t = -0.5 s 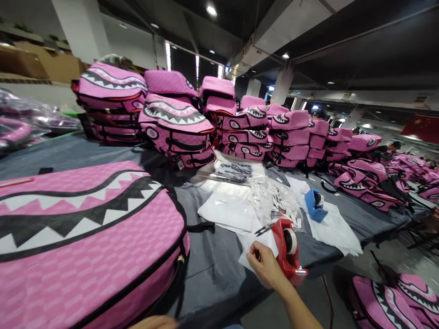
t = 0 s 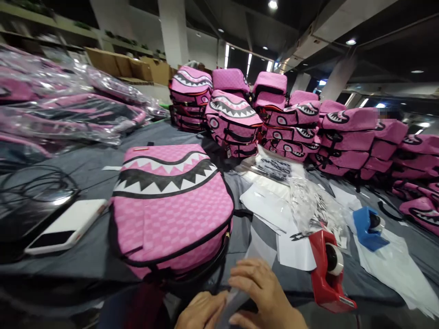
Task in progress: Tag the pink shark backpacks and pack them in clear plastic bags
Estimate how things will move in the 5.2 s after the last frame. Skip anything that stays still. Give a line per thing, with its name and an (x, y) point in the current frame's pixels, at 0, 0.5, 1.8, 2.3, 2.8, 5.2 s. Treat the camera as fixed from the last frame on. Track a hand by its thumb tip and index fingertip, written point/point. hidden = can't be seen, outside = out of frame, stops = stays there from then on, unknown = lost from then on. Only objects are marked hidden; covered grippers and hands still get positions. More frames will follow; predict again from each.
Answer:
translucent white wrapping sheet: (248, 270) (168, 307) (212, 257) (219, 258) (177, 283) (156, 289)
right hand: (231, 309)/(226, 284) (217, 265)/(212, 264) (237, 224)/(239, 229) (232, 243)/(229, 238) (218, 267)/(223, 261) (208, 251)/(208, 261)

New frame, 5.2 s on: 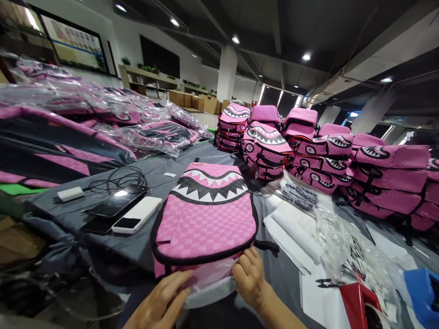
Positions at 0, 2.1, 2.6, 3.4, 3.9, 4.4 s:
translucent white wrapping sheet: (209, 285) (213, 299) (200, 311) (226, 298) (227, 293) (212, 293)
right hand: (238, 268)/(235, 279) (228, 278)/(230, 277) (238, 296)/(234, 297) (248, 270)/(243, 281) (223, 295)/(230, 284) (224, 294)/(237, 287)

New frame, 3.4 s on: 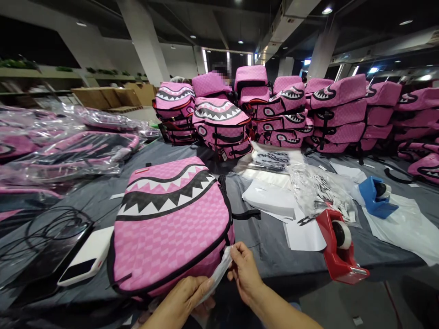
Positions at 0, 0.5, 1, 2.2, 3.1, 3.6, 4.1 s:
translucent white wrapping sheet: (216, 276) (216, 272) (201, 279) hidden hidden (231, 249) (232, 245)
left hand: (210, 276)/(213, 300) (216, 274)/(220, 281) (163, 304)/(181, 291) unknown
right hand: (229, 246)/(231, 254) (212, 276)/(219, 263) (216, 273)/(227, 261) (370, 257)/(370, 255) (307, 278)/(304, 289) (236, 255)/(237, 263) (228, 253)/(224, 251)

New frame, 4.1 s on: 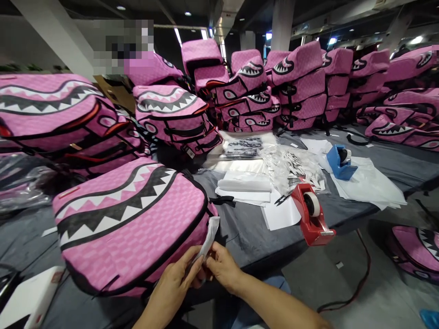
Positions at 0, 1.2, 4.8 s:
translucent white wrapping sheet: (206, 245) (125, 323) (125, 323)
right hand: (199, 256)/(200, 253) (220, 251)/(218, 248) (191, 275)/(191, 263)

